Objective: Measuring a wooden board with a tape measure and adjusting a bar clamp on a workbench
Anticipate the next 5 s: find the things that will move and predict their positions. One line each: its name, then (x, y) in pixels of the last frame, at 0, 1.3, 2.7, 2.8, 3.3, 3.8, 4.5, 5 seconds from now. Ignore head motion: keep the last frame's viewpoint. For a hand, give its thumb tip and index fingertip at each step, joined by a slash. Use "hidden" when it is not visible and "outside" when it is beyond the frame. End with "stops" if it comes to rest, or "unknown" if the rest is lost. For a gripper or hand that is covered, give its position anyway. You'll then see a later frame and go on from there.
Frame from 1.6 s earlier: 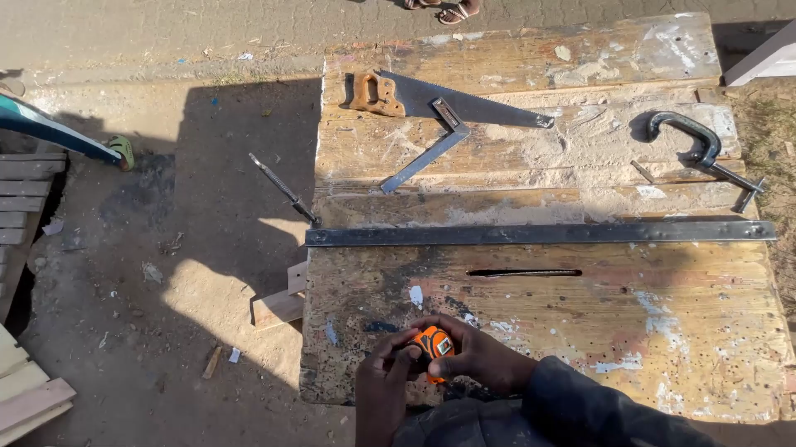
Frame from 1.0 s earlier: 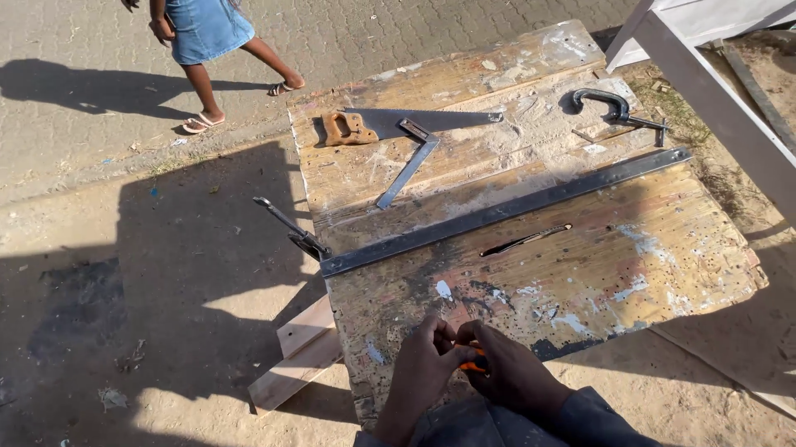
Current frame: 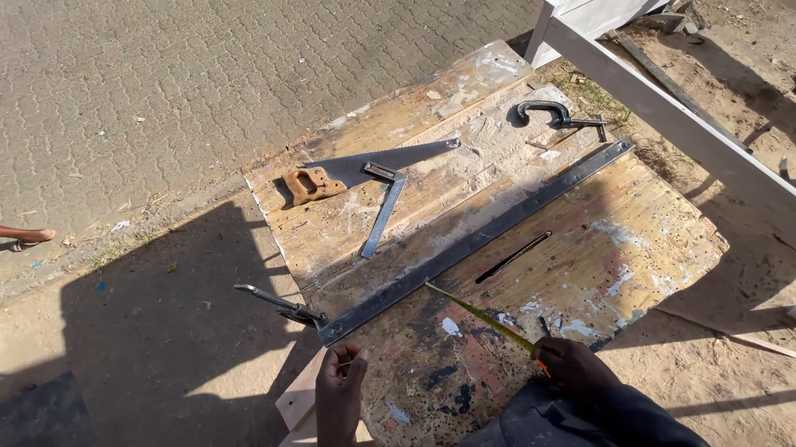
orange and black tape measure: (545, 364) (579, 362) (549, 308) (552, 299) (554, 294) (555, 292) stops
long dark metal bar: (490, 232) (496, 227) (502, 231) (503, 231) (505, 230) (503, 232) (504, 237) (504, 242)
left hand: (362, 353)/(363, 351) (363, 336)/(344, 312) (373, 316)/(338, 308) (370, 319)/(337, 310) (369, 314)/(339, 307) (370, 319)/(341, 309) (370, 324)/(343, 313) (367, 325)/(342, 314)
right hand: (537, 351)/(536, 361) (561, 341)/(556, 353) (532, 283)/(528, 298) (535, 275)/(528, 289) (535, 271)/(528, 281) stops

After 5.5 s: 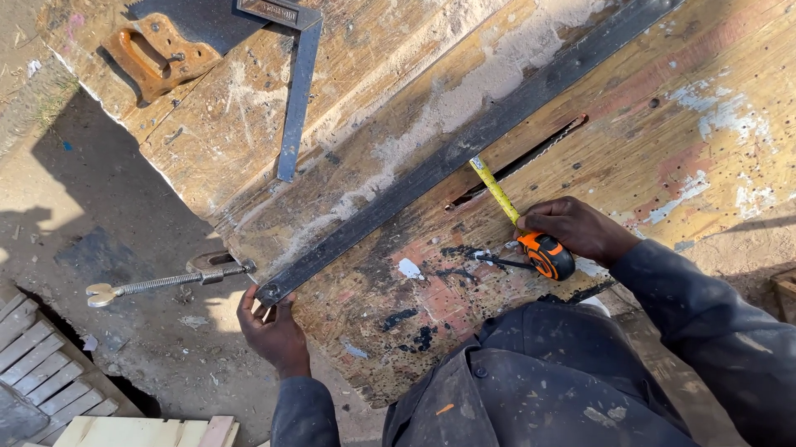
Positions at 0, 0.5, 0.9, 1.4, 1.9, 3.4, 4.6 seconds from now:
orange and black tape measure: (545, 255) (545, 254) (546, 253) (593, 253) (622, 208) (611, 212) (611, 208)
long dark metal bar: (507, 114) (509, 114) (508, 114) (503, 115) (500, 114) (634, 19) (643, 9)
left hand: (290, 294)/(256, 289) (292, 294)/(256, 288) (293, 293)/(255, 288) (301, 295)/(254, 293) (333, 248)/(265, 262) (641, 39)/outside (649, 32)/outside
right hand: (520, 221)/(509, 236) (521, 221)/(509, 233) (522, 220)/(511, 232) (562, 221)/(550, 238) (587, 179)/(580, 201) (580, 182)/(571, 200) (581, 180)/(569, 199)

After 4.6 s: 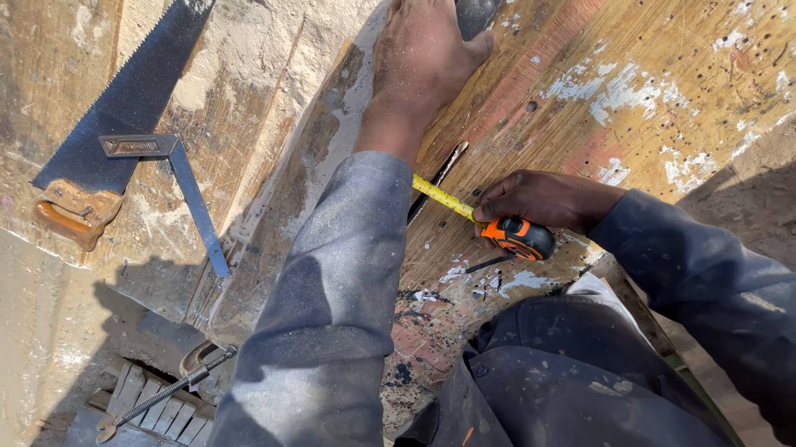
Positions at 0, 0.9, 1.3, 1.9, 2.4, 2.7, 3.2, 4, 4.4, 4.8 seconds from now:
orange and black tape measure: (517, 237) (459, 317) (454, 311) (443, 311) (445, 308) stops
long dark metal bar: (476, 15) (398, 138) stops
left hand: (493, 38)/outside (270, 374)/(233, 372) stops
right hand: (476, 217)/(475, 235) (428, 281)/(434, 309) (422, 276)/(427, 300) (410, 276)/(416, 299) (412, 273)/(418, 297) (410, 273)/(415, 298) (408, 276)/(412, 295) (410, 273)/(414, 292) stops

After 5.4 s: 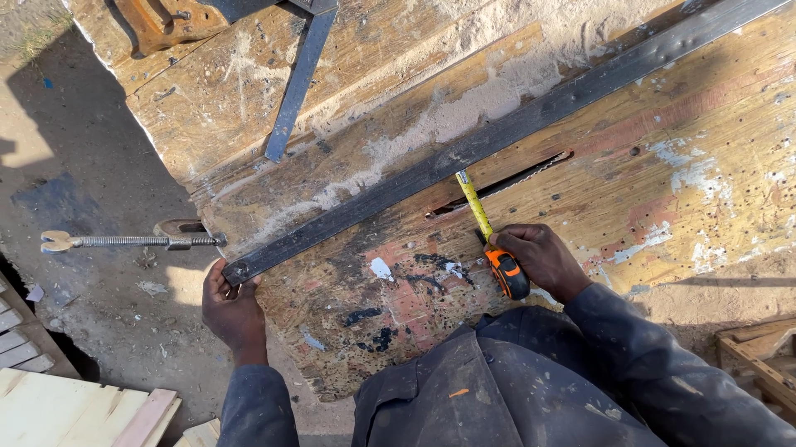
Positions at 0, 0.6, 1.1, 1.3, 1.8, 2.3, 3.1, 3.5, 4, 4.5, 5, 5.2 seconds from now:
orange and black tape measure: (507, 273) (551, 272) (581, 247) (581, 246) (574, 245) (573, 250) (573, 246) (574, 250) (520, 274) (527, 264) stops
long dark metal bar: (506, 130) (503, 133) (487, 138) (484, 141) (530, 115) (628, 74) (620, 77) (628, 68) (499, 133) stops
left hand: (258, 279)/(223, 263) (252, 278)/(221, 269) (242, 267)/(231, 265) (241, 267)/(229, 265) (498, 107)/(480, 79) (634, 86)/(628, 50) (633, 81)/(606, 69) (644, 82)/(620, 50) (347, 239)/(311, 213) (282, 264)/(258, 247) stops
right hand: (493, 231)/(484, 250) (527, 235)/(519, 255) (560, 211)/(546, 225) (558, 211)/(546, 229) (551, 211)/(540, 225) (552, 214)/(541, 227) (552, 211)/(540, 227) (553, 216)/(542, 232) (509, 237)/(495, 253) (509, 227)/(496, 245) stops

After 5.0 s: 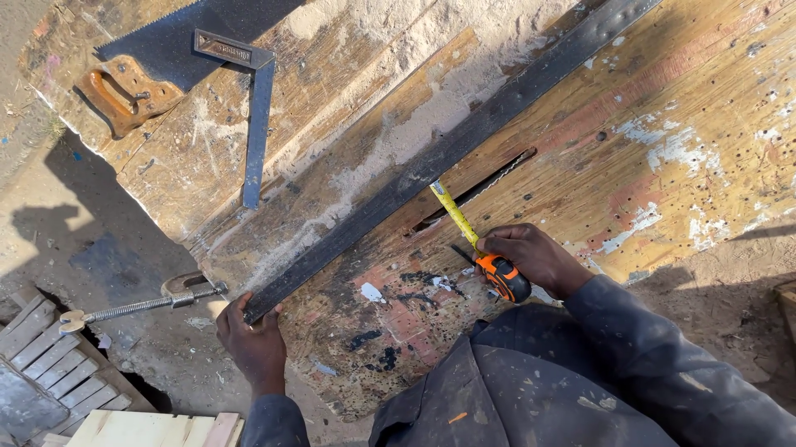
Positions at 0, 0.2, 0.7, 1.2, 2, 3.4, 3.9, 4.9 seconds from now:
orange and black tape measure: (502, 277) (503, 277) (503, 276) (502, 276) (503, 275) (544, 259) (551, 249) (549, 249)
left hand: (276, 308)/(251, 296) (277, 307)/(251, 295) (274, 308)/(252, 294) (274, 306)/(252, 292) (274, 304)/(250, 292) (249, 306)/(223, 305) (248, 307)/(235, 302) (294, 224)/(254, 222)
right hand: (478, 241)/(472, 260) (478, 241)/(471, 258) (478, 241)/(471, 259) (477, 241)/(471, 257) (478, 240)/(470, 256) (517, 224)/(509, 242) (523, 217)/(518, 235) (520, 217)/(509, 228)

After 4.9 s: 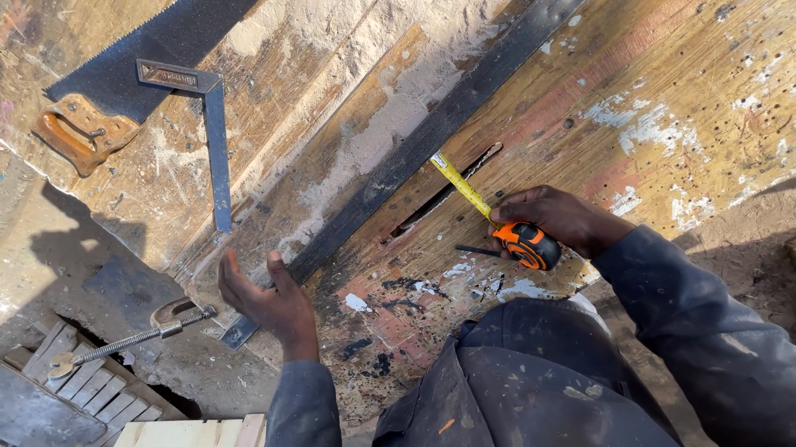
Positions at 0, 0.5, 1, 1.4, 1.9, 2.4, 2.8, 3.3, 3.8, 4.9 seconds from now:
orange and black tape measure: (527, 246) (526, 245) (526, 243) (526, 243) (524, 244) (473, 289) (469, 288) (470, 283) stops
long dark metal bar: (427, 139) hidden hidden hidden (548, 44) (409, 145) (423, 143) (429, 136) stops
right hand: (494, 216)/(486, 227) (492, 215)/(486, 230) (492, 212)/(488, 233) (495, 208)/(486, 224) (492, 215)/(493, 235) (448, 256)/(447, 274) (443, 251)/(439, 260) stops

